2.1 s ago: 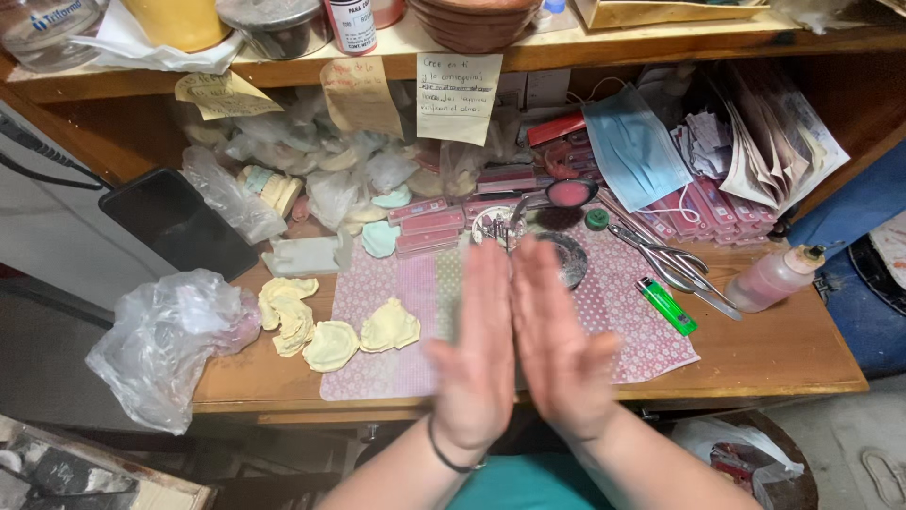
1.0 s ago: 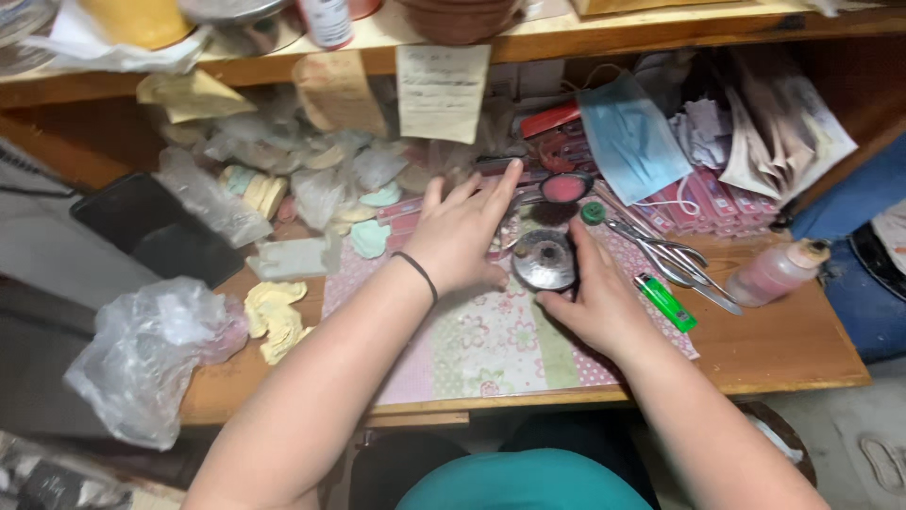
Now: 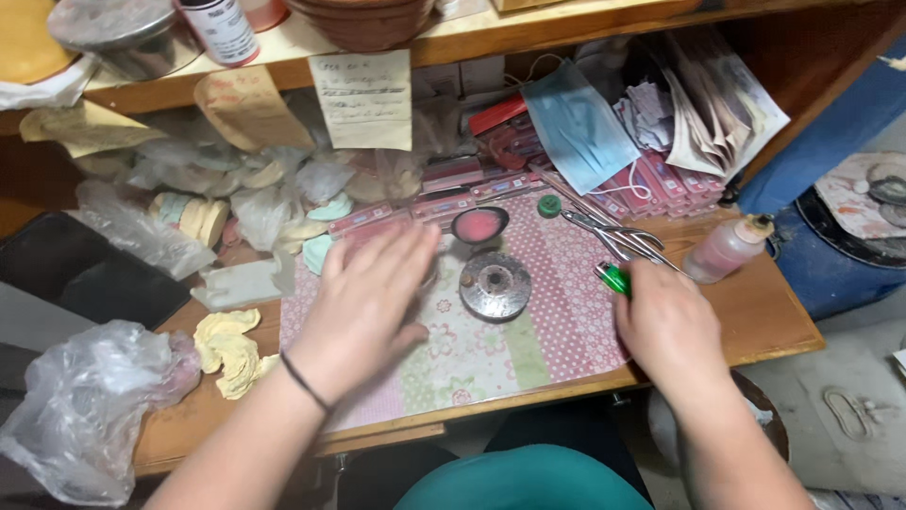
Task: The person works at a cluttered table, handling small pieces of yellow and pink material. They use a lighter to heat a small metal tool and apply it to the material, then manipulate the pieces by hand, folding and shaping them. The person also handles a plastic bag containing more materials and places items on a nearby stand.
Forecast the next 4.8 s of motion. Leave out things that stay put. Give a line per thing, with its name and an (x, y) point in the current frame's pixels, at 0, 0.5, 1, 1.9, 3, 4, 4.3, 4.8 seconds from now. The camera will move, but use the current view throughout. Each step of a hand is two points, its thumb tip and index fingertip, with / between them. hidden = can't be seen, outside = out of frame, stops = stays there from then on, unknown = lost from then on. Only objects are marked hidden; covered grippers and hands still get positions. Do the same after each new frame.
green lighter: (619, 282) (529, 295) (524, 288) (602, 304) hidden hidden hidden hidden
small cup with bent wax spoon attached: (422, 269) (399, 271) stops
plastic torch bottle of pink liquid: (726, 248) (726, 248) (726, 248) (726, 248) (552, 305) stops
left hand: (419, 345)/(434, 230) (485, 385)/(482, 368) (487, 395)/(482, 376) (481, 393)/(478, 375) stops
right hand: (611, 300)/(620, 273) (541, 302)/(525, 268) (521, 292)/(525, 274) (722, 263)/(794, 257) (546, 327)/(555, 282) stops

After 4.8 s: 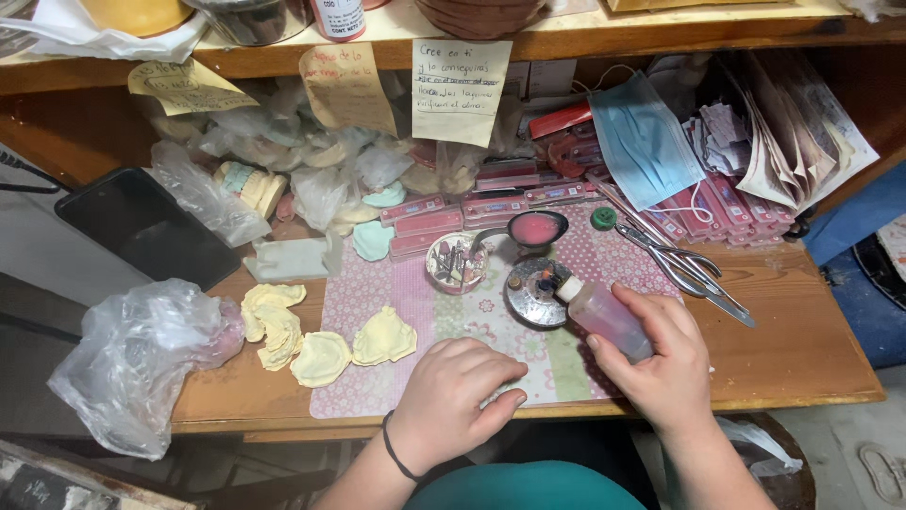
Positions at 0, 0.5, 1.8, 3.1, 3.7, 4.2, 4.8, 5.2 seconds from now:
left hand: (525, 390)/(520, 375) (495, 297)/(485, 217) (482, 291)/(458, 196) (484, 285)/(460, 203) stops

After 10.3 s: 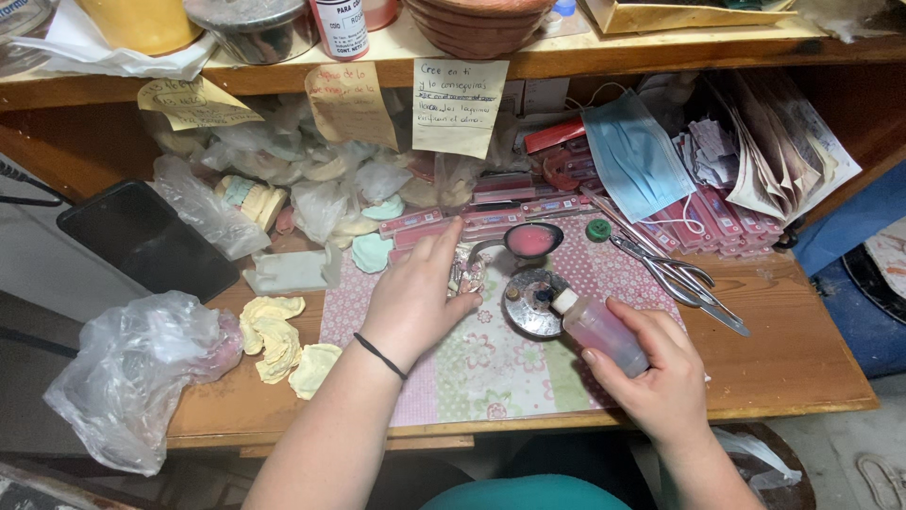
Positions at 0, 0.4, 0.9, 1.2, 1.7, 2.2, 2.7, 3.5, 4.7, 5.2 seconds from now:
plastic torch bottle of pink liquid: (602, 331) (602, 331) (602, 332) (602, 332) (601, 331) (676, 316) (790, 294) (795, 295) hidden hidden
clear plastic bag of dental pieces: (139, 374) (139, 374) (139, 374) (139, 374) (139, 374) (139, 374) (139, 374) (139, 374) (139, 374) (120, 402)
left hand: (478, 298)/(458, 218) (477, 299)/(457, 219) (477, 299)/(457, 218) (478, 299)/(457, 219) (479, 298)/(457, 218) (480, 299)/(462, 218) (477, 302)/(458, 219) (475, 306)/(460, 221) (181, 427)/(132, 395) (171, 444)/(164, 462)
right hand: (589, 353)/(612, 308) (588, 353)/(612, 308) (589, 353)/(612, 308) (589, 353)/(613, 308) (588, 353)/(612, 308) (665, 342)/(695, 289) (758, 318)/(795, 277) (666, 309)/(675, 284) (470, 401)/(486, 398) (204, 476)/(138, 476)

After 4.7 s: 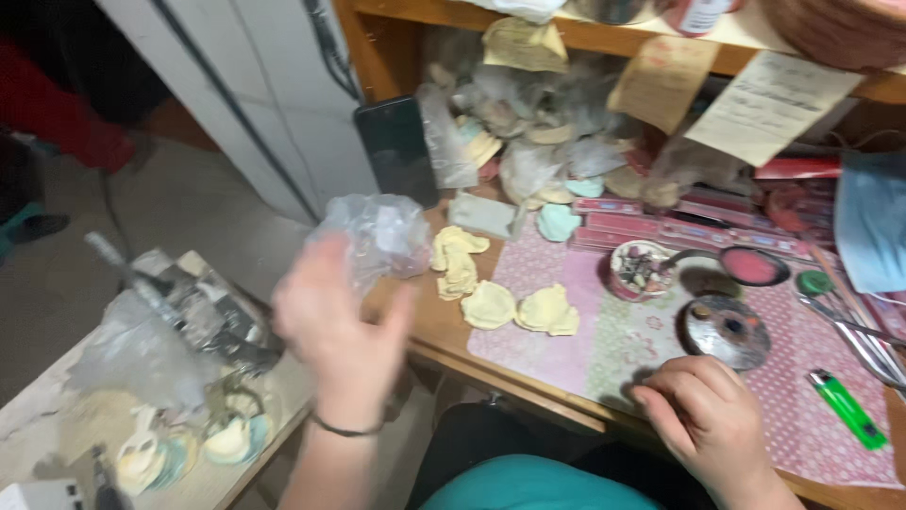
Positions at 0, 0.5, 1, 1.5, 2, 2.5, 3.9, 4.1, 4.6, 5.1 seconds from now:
clear plastic bag of dental pieces: (374, 241) (389, 256) (427, 279) (442, 265) (419, 276) (431, 271) (431, 268) (431, 268) (413, 270) (404, 269)
left hand: (420, 297)/(398, 258) (390, 309)/(382, 320) (403, 336)/(380, 310) (377, 296)/(381, 281) (361, 281)/(361, 261) (423, 313)/(404, 251) unknown
right hand: (636, 387)/(651, 391) (435, 340)/(397, 317) (466, 304)/(479, 302) (404, 298)/(398, 290) (442, 304)/(450, 308) (450, 285)/(430, 246) (456, 254)/(464, 222) (454, 254)/(463, 223) (434, 282)/(432, 292) (431, 296)/(438, 298)

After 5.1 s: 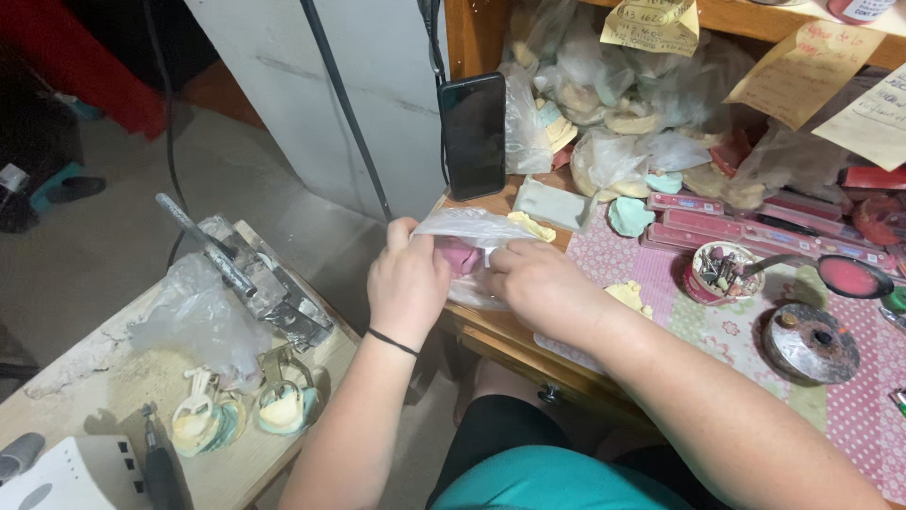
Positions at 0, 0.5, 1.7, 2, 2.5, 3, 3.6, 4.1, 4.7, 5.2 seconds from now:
clear plastic bag of dental pieces: (470, 255) (476, 254) (489, 242) (489, 242) (460, 230) (471, 243) stops
round yellow dental cast: (561, 302) (561, 302) (561, 302) (561, 302) (561, 302) (570, 302) (648, 321) (720, 335) (686, 330) (685, 328)
thin metal wax knife: hidden hidden outside outside outside outside outside outside (868, 421) (742, 374)
left hand: (433, 260)/(429, 252) (465, 286)/(443, 248) (558, 344)/(616, 268) (520, 311)/(580, 273) (503, 260)/(520, 230) (545, 328)/(595, 274) (653, 327)/(651, 297) (722, 372)/(722, 294) (695, 344)/(683, 311) (694, 344)/(673, 313)
right hand: (495, 285)/(501, 288) (527, 256)/(489, 226) (687, 359)/(684, 327) (686, 377)/(677, 332) (695, 370)/(680, 321) (769, 412)/(748, 381) outside outside outside (760, 386)/(754, 385)

